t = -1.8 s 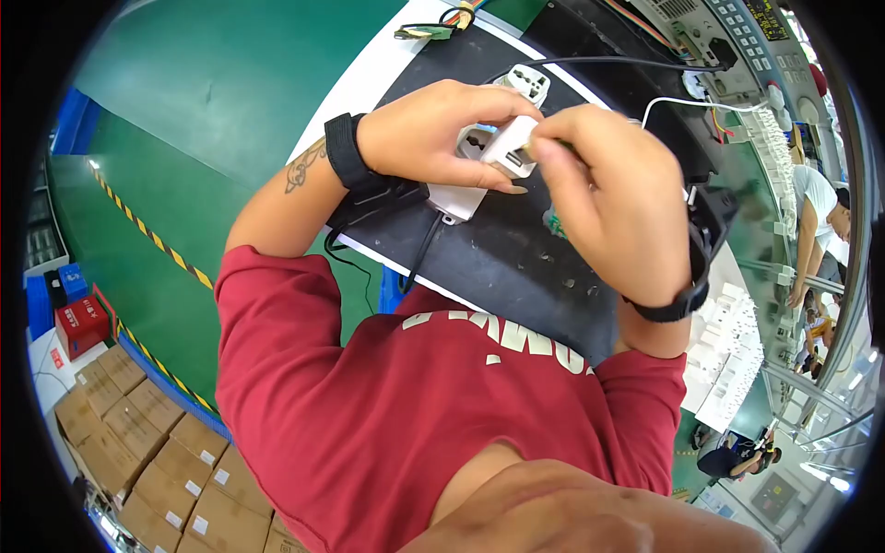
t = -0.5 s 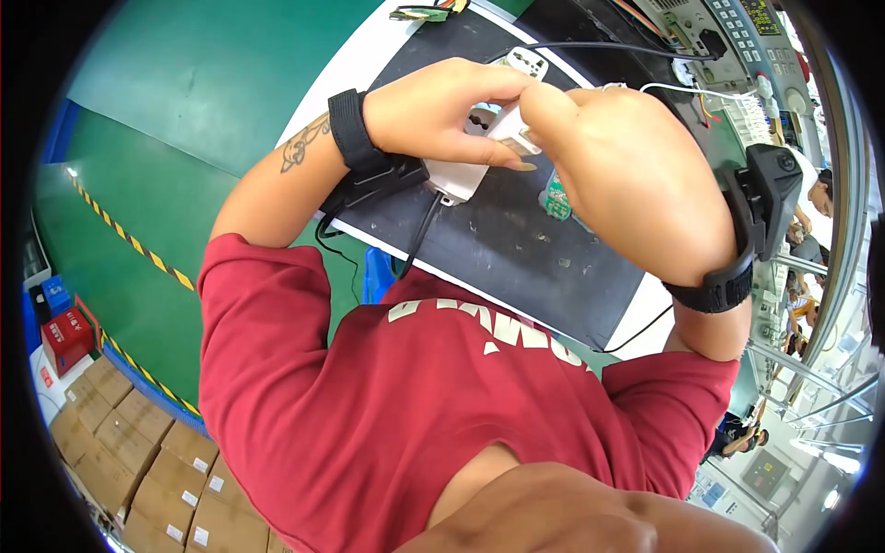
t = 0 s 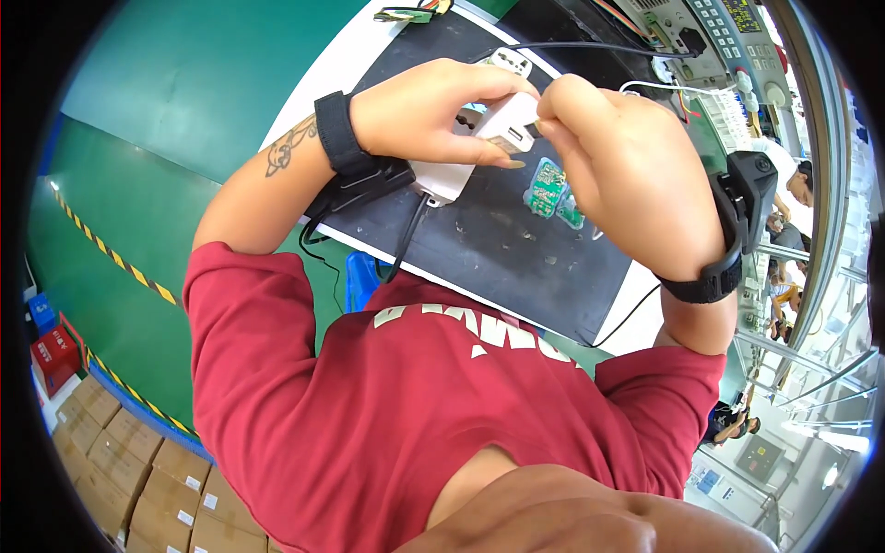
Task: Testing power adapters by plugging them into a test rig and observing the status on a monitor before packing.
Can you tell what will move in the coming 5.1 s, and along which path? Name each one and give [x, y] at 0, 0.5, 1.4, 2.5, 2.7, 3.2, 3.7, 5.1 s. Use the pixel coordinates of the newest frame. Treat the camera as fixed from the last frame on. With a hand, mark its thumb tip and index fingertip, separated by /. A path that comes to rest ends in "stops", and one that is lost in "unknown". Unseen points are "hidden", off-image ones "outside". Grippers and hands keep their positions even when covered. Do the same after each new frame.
white USB power adapter: [509, 123] [492, 125] [543, 107] [505, 79] [512, 93] [555, 93] [561, 86] [513, 102]
white USB power adapter: hidden hidden hidden [680, 279] [700, 270] [553, 47] [539, 22] [518, 17]
white USB test cable with green LED plug: [536, 127] [544, 124] [562, 116] [526, 124] [526, 124] [526, 124] [526, 124] [455, 128]
left hand: [504, 162]/[534, 105] [493, 159]/[522, 103] [547, 147]/[581, 96] [454, 125]/[486, 76] [456, 143]/[498, 95] [491, 147]/[532, 100] [494, 144]/[533, 87] [466, 134]/[513, 80]
right hand: [556, 126]/[563, 118] [530, 135]/[533, 119] [571, 111]/[557, 73] [672, 273]/[680, 284] [688, 262]/[697, 258] [592, 50]/[584, 28] [569, 35]/[571, 28] [508, 113]/[524, 87]

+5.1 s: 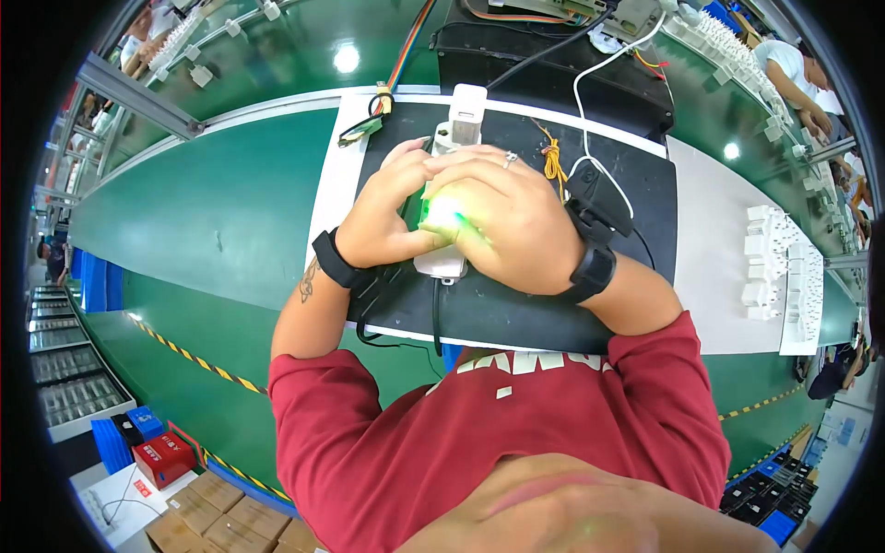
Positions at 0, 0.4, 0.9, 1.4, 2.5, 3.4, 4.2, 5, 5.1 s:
white USB power adapter: [441, 216] [440, 192] [407, 171] [444, 198] [289, 55] outside hidden hidden hidden
white USB power adapter: hidden hidden hidden hidden hidden [739, 323] [489, 176] [447, 197] [443, 199]
white USB test cable with green LED plug: [454, 216] [491, 41] [438, 59] [475, 104] [465, 111] stops
left hand: [444, 235]/[456, 174] [448, 236]/[449, 178] [426, 219]/[426, 152] [444, 236]/[442, 160] [278, 69]/[285, 59] [350, 33]/[351, 32] [329, 65]/[327, 35] [412, 195]/[435, 127] [424, 216]/[442, 135]
right hand: [445, 222]/[440, 201] [486, 60]/[478, 51] [426, 73]/[435, 67] [449, 115]/[458, 97] [712, 303]/[727, 304] [736, 319]/[742, 335] [536, 180]/[505, 172] [463, 204]/[438, 191] [472, 194]/[433, 167]

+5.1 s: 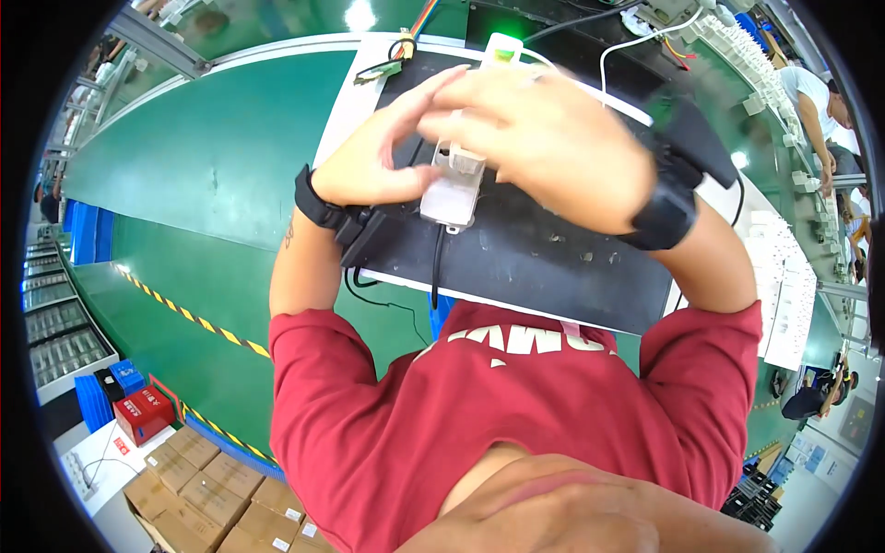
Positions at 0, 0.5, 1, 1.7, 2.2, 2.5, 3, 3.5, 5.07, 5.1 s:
white USB power adapter: [502, 53] [502, 53] [502, 53] [502, 53] [502, 53] [502, 53] [463, 29] outside hidden hidden
white USB power adapter: [463, 149] [490, 151] [489, 147] [477, 138] [472, 139] [501, 120] [455, 191] stops
white USB power adapter: hidden hidden hidden hidden hidden hidden hidden [729, 379] [532, 90] [523, 88]
white USB test cable with green LED plug: [506, 53] [516, 58] [598, 29] [495, 133] [488, 140] [504, 131] [453, 210] stops
left hand: [436, 170]/[467, 81] [490, 192]/[502, 133] [486, 194]/[498, 133] [486, 183]/[491, 130] [481, 170]/[490, 121] [484, 161]/[500, 88] [470, 70]/[476, 14] outside [425, 248]/[448, 113] [425, 239]/[448, 111]
right hand: [499, 148]/[458, 109] [512, 78]/[517, 63] [543, 37]/[549, 30] [486, 142]/[505, 131] [485, 148]/[491, 135] [508, 157]/[517, 120] [756, 265]/[771, 257] [726, 367]/[731, 383] [566, 70]/[546, 72] [549, 63]/[538, 71]

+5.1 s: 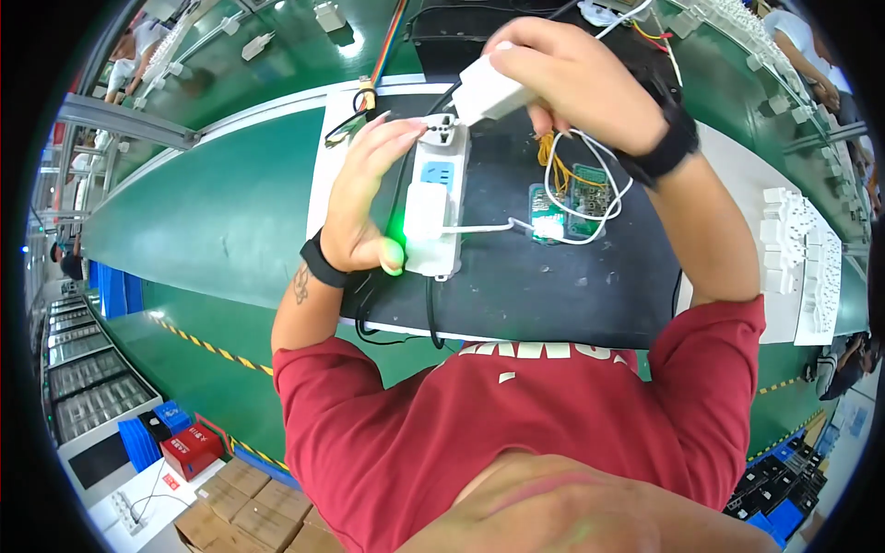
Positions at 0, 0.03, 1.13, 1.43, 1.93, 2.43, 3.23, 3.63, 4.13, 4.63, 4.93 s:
white USB power adapter: [426, 212] [426, 212] [446, 184] [450, 190] [447, 199] [448, 202] [413, 169] [302, 12] outside hidden hidden
white USB power adapter: hidden hidden hidden hidden hidden hidden hidden hidden [760, 296] [775, 211] [522, 144]
white USB test cable with green LED plug: [429, 229] [429, 229] [457, 198] [455, 197] [472, 67] [478, 82] [464, 88] stops
left hand: [405, 272]/[409, 133] [403, 264]/[410, 131] [449, 234]/[460, 153] [456, 216]/[456, 158] [456, 232]/[453, 173] [455, 239]/[457, 177] [425, 206]/[397, 130] [292, 23]/outside [299, 28]/[302, 28] [301, 50]/[303, 18] [359, 88]/[344, 60]
right hand: [515, 62]/[500, 67] [497, 59]/[493, 68] [464, 207]/[455, 184] [453, 210]/[451, 188] [467, 79]/[468, 72] [471, 95]/[471, 80] [592, 109]/[617, 39] [746, 271]/[763, 266] [757, 297]/[770, 313] [767, 241]/[784, 204] [558, 158]/[540, 149]

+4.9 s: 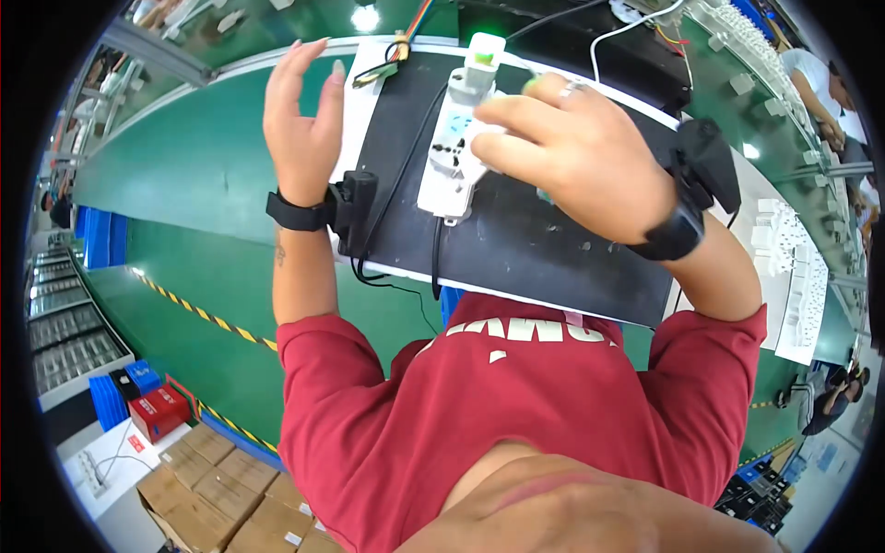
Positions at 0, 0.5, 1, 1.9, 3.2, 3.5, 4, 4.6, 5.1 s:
white USB power adapter: [483, 59] [483, 59] [483, 59] [483, 59] [416, 91] [277, 21] outside hidden hidden
white USB power adapter: [484, 135] [483, 68] [464, 118] [443, 181] [368, 216] stops
white USB power adapter: hidden hidden hidden hidden hidden hidden [744, 313] [776, 233] [518, 67]
white USB test cable with green LED plug: [485, 55] [485, 55] [485, 55] [526, 67] [377, 190] stops
left hand: [336, 70]/[324, 41] [393, 51]/[394, 24] [417, 100]/[420, 56] [451, 222]/[454, 153] [427, 123]/[435, 49] [293, 49]/outside outside [307, 23]/outside [427, 36]/[428, 9]
right hand: [525, 153]/[504, 142] [506, 88]/[502, 80] [500, 115]/[480, 90] [487, 71]/[494, 61] [437, 218]/[444, 156] [731, 292]/[755, 286] [731, 300]/[751, 324] [742, 241]/[766, 184] [532, 95]/[505, 88]

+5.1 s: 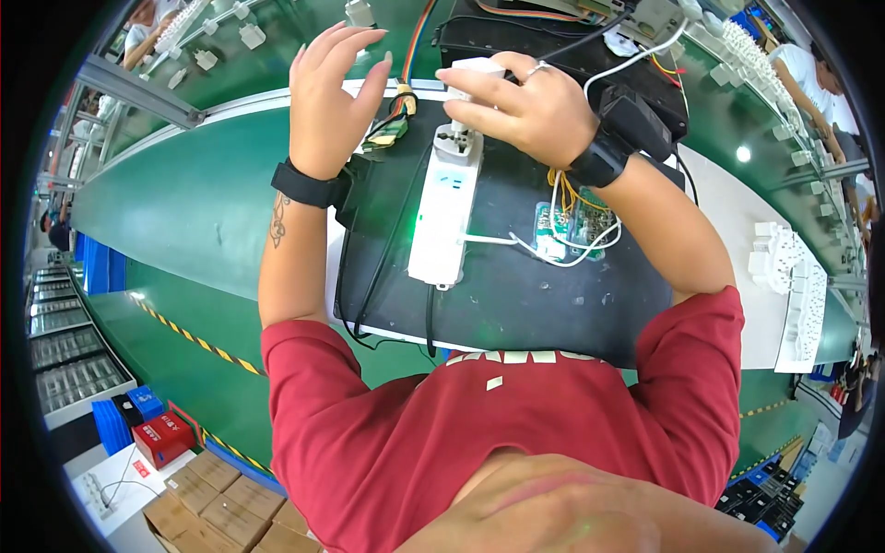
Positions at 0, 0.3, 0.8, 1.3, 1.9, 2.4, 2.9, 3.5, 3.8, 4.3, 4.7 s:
white USB power adapter: [437, 238] [437, 238] [437, 238] [437, 238] [437, 238] [437, 238] [407, 212] [254, 30] [252, 13] outside outside
white USB power adapter: [474, 80] [538, 88] [596, 51] [444, 92] stops
white USB test cable with green LED plug: [442, 236] [442, 236] [442, 236] [553, 130] [430, 206] [479, 71] [444, 79] [420, 133] [233, 199] stops
left hand: [380, 60]/[377, 33] [466, 53]/[470, 26] [571, 12]/outside [560, 119]/[597, 37] [400, 225]/[469, 91] [388, 236]/[412, 94] [414, 254]/[420, 190] [285, 47]/[275, 23] [292, 40]/[296, 34] [298, 22]/[302, 18] [262, 39]/[271, 30]
right hand: [490, 107]/[459, 103] [556, 111]/[533, 111] [606, 87]/[596, 68] [588, 112]/[590, 82] [421, 208]/[426, 190] [457, 68]/[458, 73] [415, 94]/[434, 83] [403, 136]/[405, 115] [481, 217]/[498, 130] [734, 317]/[756, 331] [746, 281]/[769, 295]

